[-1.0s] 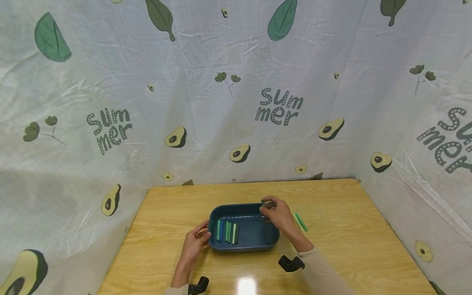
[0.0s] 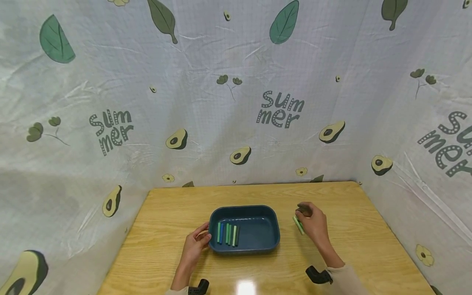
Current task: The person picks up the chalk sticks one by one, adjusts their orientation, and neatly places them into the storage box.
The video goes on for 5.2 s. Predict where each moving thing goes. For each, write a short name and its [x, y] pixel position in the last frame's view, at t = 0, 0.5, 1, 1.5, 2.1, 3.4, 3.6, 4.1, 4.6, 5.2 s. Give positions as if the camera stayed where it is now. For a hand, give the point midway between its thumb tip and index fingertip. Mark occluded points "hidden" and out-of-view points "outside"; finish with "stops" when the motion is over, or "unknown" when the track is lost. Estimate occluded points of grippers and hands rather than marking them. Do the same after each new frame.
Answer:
green chalk stick: [300, 223] [300, 223] [300, 223] [300, 223] [302, 223] [305, 220] [305, 218] [304, 216] [303, 213] [296, 208]
right hand: [294, 207] [301, 213] [305, 218] [303, 222] [301, 223] [303, 220] [303, 218] [302, 215] [302, 210] [295, 204]

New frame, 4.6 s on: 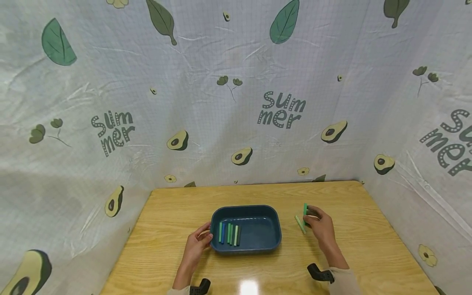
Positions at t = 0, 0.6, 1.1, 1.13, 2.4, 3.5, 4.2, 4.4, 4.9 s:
green chalk stick: [305, 213] [298, 208] [287, 209] [286, 208] [252, 221] [245, 229] [242, 235] stops
right hand: [303, 210] [296, 204] [286, 203] [285, 204] [249, 217] [243, 226] [243, 225] [248, 221] [270, 218]

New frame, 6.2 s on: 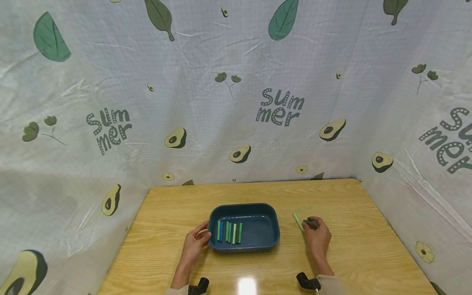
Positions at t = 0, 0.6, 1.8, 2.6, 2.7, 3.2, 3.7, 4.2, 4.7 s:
pale green chalk stick: [298, 222] [299, 221] [300, 220] [302, 218] [301, 217] [297, 214] [290, 212] [278, 210] [264, 212]
right hand: [302, 220] [300, 221] [301, 219] [301, 219] [300, 218] [295, 212] [288, 209] [277, 206] [263, 209]

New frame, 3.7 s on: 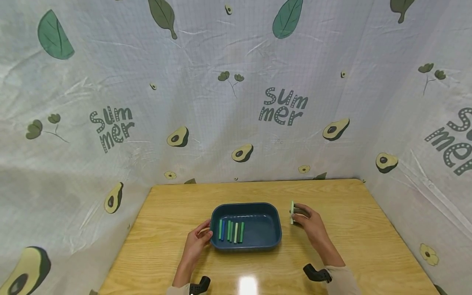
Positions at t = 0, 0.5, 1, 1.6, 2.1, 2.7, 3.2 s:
pale green chalk stick: [292, 212] [280, 210] [266, 212] [253, 216] [249, 222] [248, 230] [247, 231]
right hand: [290, 208] [279, 206] [265, 208] [251, 213] [246, 219] [245, 226] [245, 226]

